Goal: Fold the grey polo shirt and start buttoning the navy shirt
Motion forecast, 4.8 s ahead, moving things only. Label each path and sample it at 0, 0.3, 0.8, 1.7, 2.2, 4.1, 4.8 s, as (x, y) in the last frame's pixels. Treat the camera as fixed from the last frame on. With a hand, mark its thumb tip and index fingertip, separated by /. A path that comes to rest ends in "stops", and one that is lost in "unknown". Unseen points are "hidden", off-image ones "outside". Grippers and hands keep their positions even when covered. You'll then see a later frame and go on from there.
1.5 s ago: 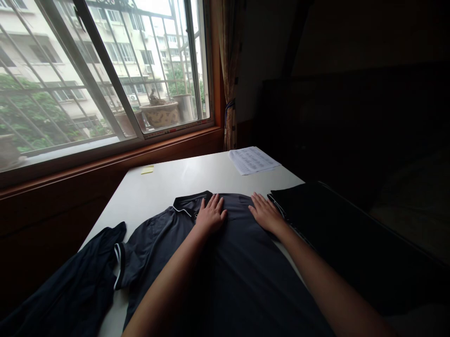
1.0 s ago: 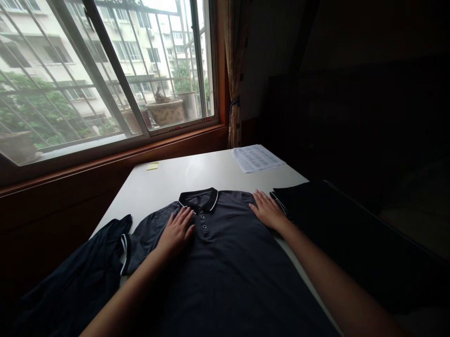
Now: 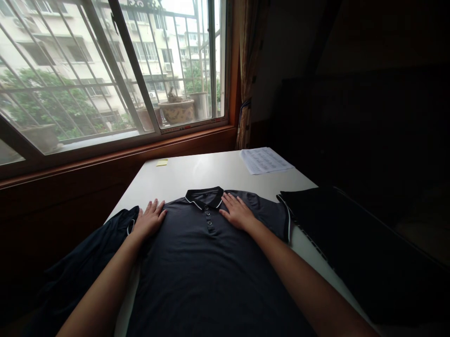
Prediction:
left hand: (165, 210)/(164, 200) (185, 214)/(188, 204) (186, 203)/(183, 194) (191, 220)/(192, 206) (182, 258)/(184, 236) outside/(195, 335) (259, 247)/(259, 227)
right hand: (220, 211)/(221, 197) (223, 210)/(224, 197) (229, 206)/(230, 194) (206, 243)/(210, 221) (233, 244)/(234, 222) (286, 232)/(280, 225) (277, 201)/(276, 201)

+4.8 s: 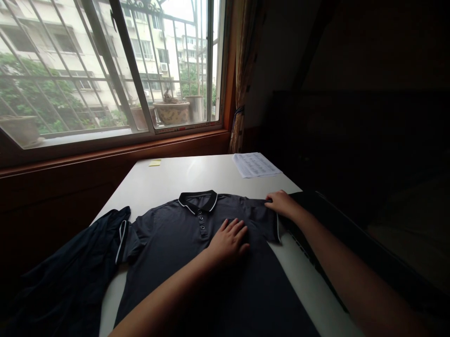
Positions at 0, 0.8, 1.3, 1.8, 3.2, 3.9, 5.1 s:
left hand: (249, 246)/(249, 228) (240, 205)/(237, 195) (238, 208)/(241, 203) (234, 203)/(240, 199) (232, 209)/(230, 201) (245, 197)/(242, 193) (232, 214)/(233, 196)
right hand: (266, 203)/(265, 203) (263, 196)/(265, 198) (268, 195)/(269, 196) (247, 215)/(241, 205) (267, 236)/(263, 235) (270, 236)/(266, 236) (263, 239)/(257, 239)

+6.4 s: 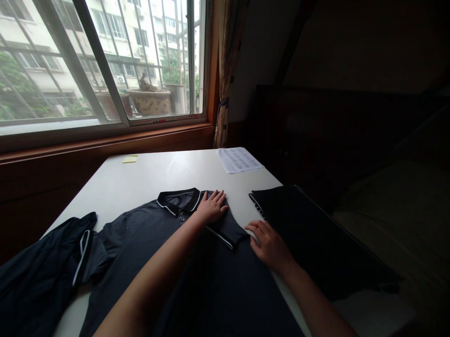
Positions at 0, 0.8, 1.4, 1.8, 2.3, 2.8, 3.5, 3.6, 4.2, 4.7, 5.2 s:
grey polo shirt: (183, 265) (183, 267) (183, 267) (184, 268) (183, 268) (184, 267) (183, 265) (183, 264) (182, 266) (186, 271) (186, 274)
right hand: (254, 236)/(244, 229) (245, 261)/(237, 238) (243, 262)/(237, 239) (241, 254)/(236, 233) (234, 260)/(230, 235) (237, 263)/(232, 238) (237, 263)/(233, 238) (237, 263)/(232, 238) (243, 260)/(235, 242) (242, 259)/(234, 243) (232, 244)/(228, 228)

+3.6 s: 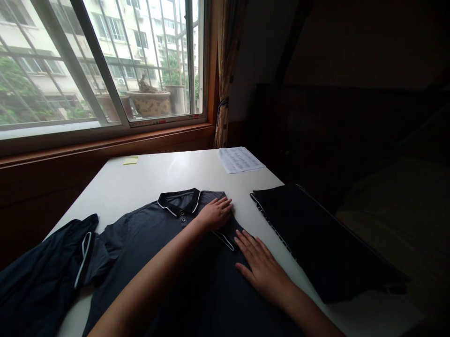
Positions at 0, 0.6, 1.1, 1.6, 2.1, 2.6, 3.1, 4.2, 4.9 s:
grey polo shirt: (184, 265) (184, 267) (187, 272) (187, 276) (187, 280) (195, 279) (199, 273) (193, 279) (191, 280)
left hand: (228, 214)/(233, 204) (231, 211)/(228, 198) (216, 253)/(222, 232) (153, 303)/(164, 273) outside/(175, 309) (110, 240)/(110, 226) (111, 237)/(113, 219) (116, 282)/(134, 259) (114, 274)/(127, 261)
right hand: (238, 264)/(234, 239) (244, 260)/(236, 243) (244, 260)/(236, 244) (233, 244)/(229, 229) (205, 228)/(209, 209) (213, 225)/(216, 208) unknown

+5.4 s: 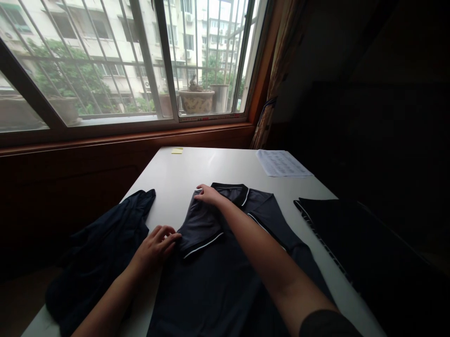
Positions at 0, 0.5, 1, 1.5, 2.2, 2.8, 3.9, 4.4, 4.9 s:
left hand: (172, 242)/(181, 236) (174, 239)/(178, 240) (168, 240)/(178, 236) (170, 241)/(178, 236) (182, 258)/(191, 250) (181, 255)/(191, 250) (180, 256)/(188, 253) (183, 252)/(191, 233) unknown
right hand: (195, 198)/(196, 189) (191, 195)/(196, 188) (190, 194)/(190, 185) (195, 188)/(192, 183) (186, 211)/(187, 196) (191, 200)/(187, 189) (185, 206)/(185, 194) (185, 207)/(185, 194) (188, 199)/(186, 190)

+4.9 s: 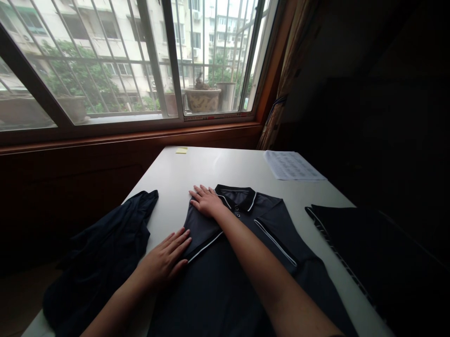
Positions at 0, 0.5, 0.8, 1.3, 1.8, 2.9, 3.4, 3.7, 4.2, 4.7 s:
grey polo shirt: (234, 266) (234, 263) (234, 263) (232, 262) (233, 265) (237, 268) (236, 268) (236, 270) (232, 264) (229, 255)
right hand: (191, 202)/(190, 192) (191, 194)/(192, 186) (191, 194)/(192, 186) (192, 194)/(193, 187) (233, 200)/(228, 191) (254, 205)/(256, 192) (255, 204)/(256, 193) (257, 204)/(257, 195) (252, 197)/(253, 190) (247, 190)/(248, 183)

